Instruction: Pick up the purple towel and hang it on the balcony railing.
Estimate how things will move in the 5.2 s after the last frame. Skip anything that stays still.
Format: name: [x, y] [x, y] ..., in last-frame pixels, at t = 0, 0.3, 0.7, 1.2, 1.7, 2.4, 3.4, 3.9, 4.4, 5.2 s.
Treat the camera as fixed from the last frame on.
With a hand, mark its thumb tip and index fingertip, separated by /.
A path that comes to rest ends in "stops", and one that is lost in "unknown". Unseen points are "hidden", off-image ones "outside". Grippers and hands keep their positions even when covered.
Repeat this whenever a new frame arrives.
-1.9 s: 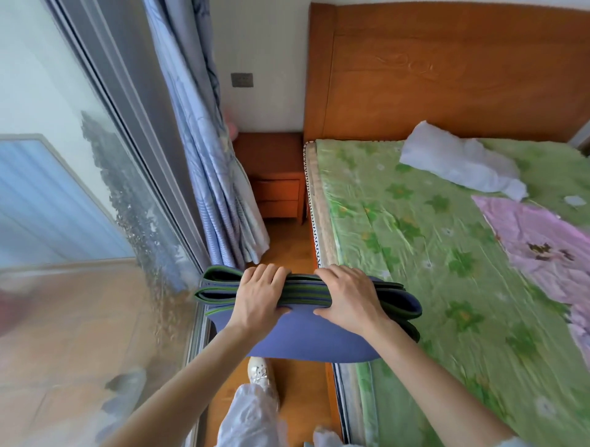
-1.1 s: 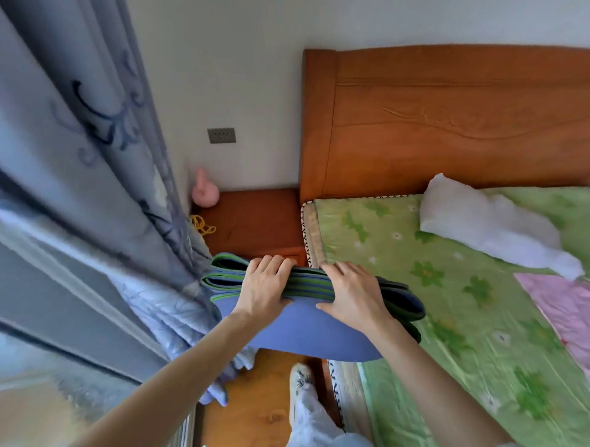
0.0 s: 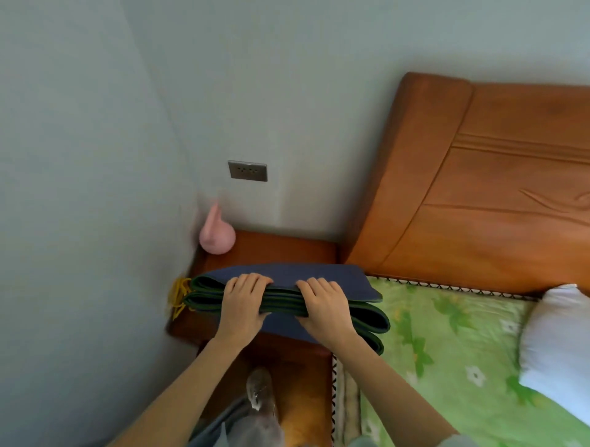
folded blue yoga mat: [287, 300] [278, 263] [278, 231] [274, 251] [274, 285] [282, 296] [279, 275] [279, 275] [279, 275] hidden
left hand: [271, 317]/[269, 287] [264, 280]/[265, 256] [263, 256]/[266, 230] [253, 275]/[254, 254] [246, 343]/[255, 298] [259, 352]/[267, 307] [255, 252]/[263, 246] [266, 200]/[277, 192] [367, 279]/[384, 281] unknown
right hand: [296, 319]/[299, 290] [287, 286]/[291, 257] [287, 257]/[290, 233] [281, 283]/[278, 260] [274, 350]/[263, 311] [287, 360]/[272, 329] [302, 246]/[298, 242] [381, 233]/[376, 224] outside/[494, 446] unknown

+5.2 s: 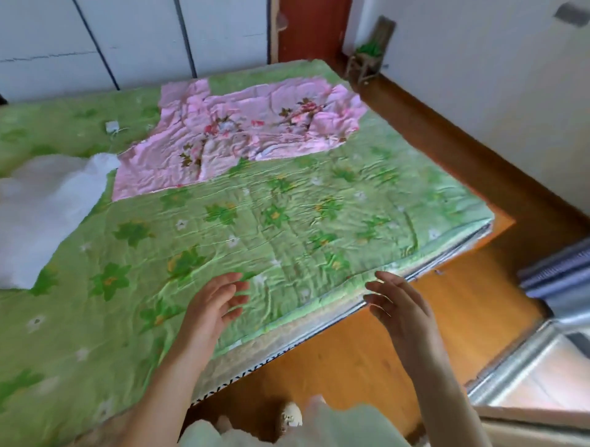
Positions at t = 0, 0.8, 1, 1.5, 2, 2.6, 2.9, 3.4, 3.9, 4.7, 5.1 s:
left hand: [237, 288]/[243, 276] [428, 216]/[441, 213] [491, 202]/[504, 202] outside outside outside outside [584, 67]/[587, 65] [530, 31]/[531, 31] [468, 3]/[469, 4] [429, 0]/outside
right hand: [381, 282]/[374, 276] [567, 304]/[562, 295] outside outside outside outside outside outside [582, 37]/[575, 38] outside outside

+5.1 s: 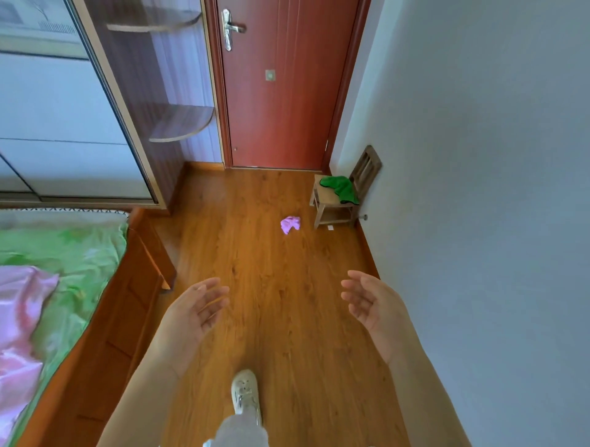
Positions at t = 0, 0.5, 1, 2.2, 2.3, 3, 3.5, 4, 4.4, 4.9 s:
purple towel: [290, 224] [290, 224] [290, 224] [290, 224] [290, 224] [290, 224] [290, 224] [293, 225] [293, 215] [294, 171]
left hand: [203, 288]/[221, 282] [209, 170]/[221, 170] [228, 126]/[235, 126] [270, 110]/[274, 109] [272, 116]/[277, 115] [280, 175]/[285, 172] [283, 208]/[284, 210] [289, 227]/[287, 226] [291, 216]/[292, 214] [295, 173]/[294, 170]
right hand: [360, 276]/[347, 273] [314, 183]/[307, 180] [308, 129]/[303, 126] [310, 117]/[308, 116] [312, 121]/[310, 120] [308, 174]/[306, 174] [297, 205]/[297, 209] [293, 228]/[294, 226] [295, 215]/[295, 216] [295, 171]/[295, 171]

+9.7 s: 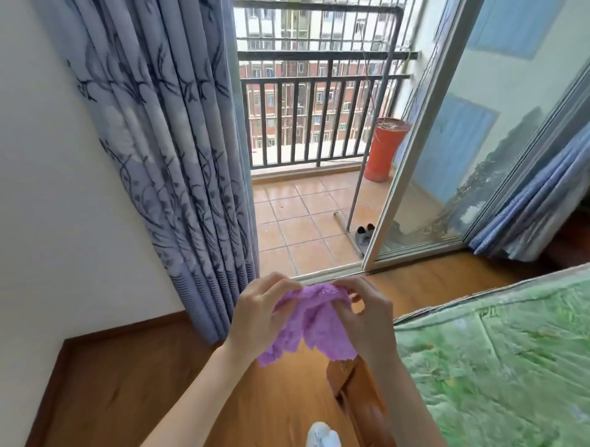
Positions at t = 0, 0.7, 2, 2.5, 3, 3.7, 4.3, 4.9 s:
purple towel: [311, 320] [332, 190] [311, 85] [318, 41] [321, 0] [323, 3] [309, 24] [309, 18]
left hand: [297, 295]/[299, 288] [324, 166]/[326, 165] [306, 64]/[310, 59] [311, 15]/[315, 10] outside [319, 12]/outside outside outside
right hand: [336, 297]/[328, 288] [347, 172]/[345, 161] [318, 70]/[318, 63] [321, 23]/[322, 18] outside outside outside outside

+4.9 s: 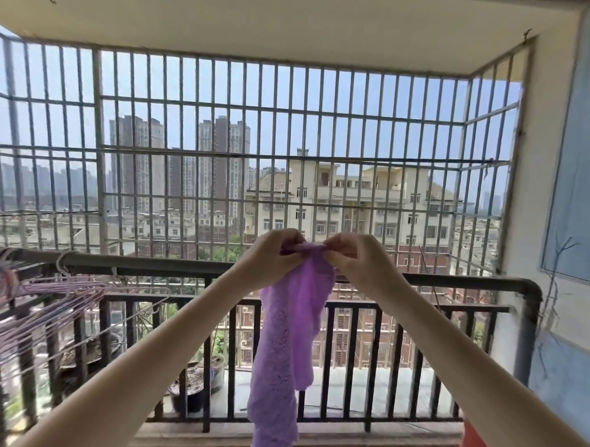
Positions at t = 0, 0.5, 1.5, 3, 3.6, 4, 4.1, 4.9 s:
purple towel: [289, 332] [336, 353] [311, 310] [309, 272] [309, 292] [307, 305] [308, 305] [308, 294]
left hand: [305, 250]/[305, 252] [290, 322]/[289, 317] [273, 203]/[273, 211] [279, 213]/[276, 217] [283, 255]/[285, 256] [250, 266]/[253, 271] [249, 267]/[253, 270] [248, 271]/[257, 261]
right hand: [320, 254]/[313, 253] [338, 224]/[327, 226] [369, 230]/[361, 209] [348, 217]/[350, 216] [340, 261]/[337, 259] [359, 265]/[374, 281] [361, 265]/[371, 273] [369, 275]/[366, 267]

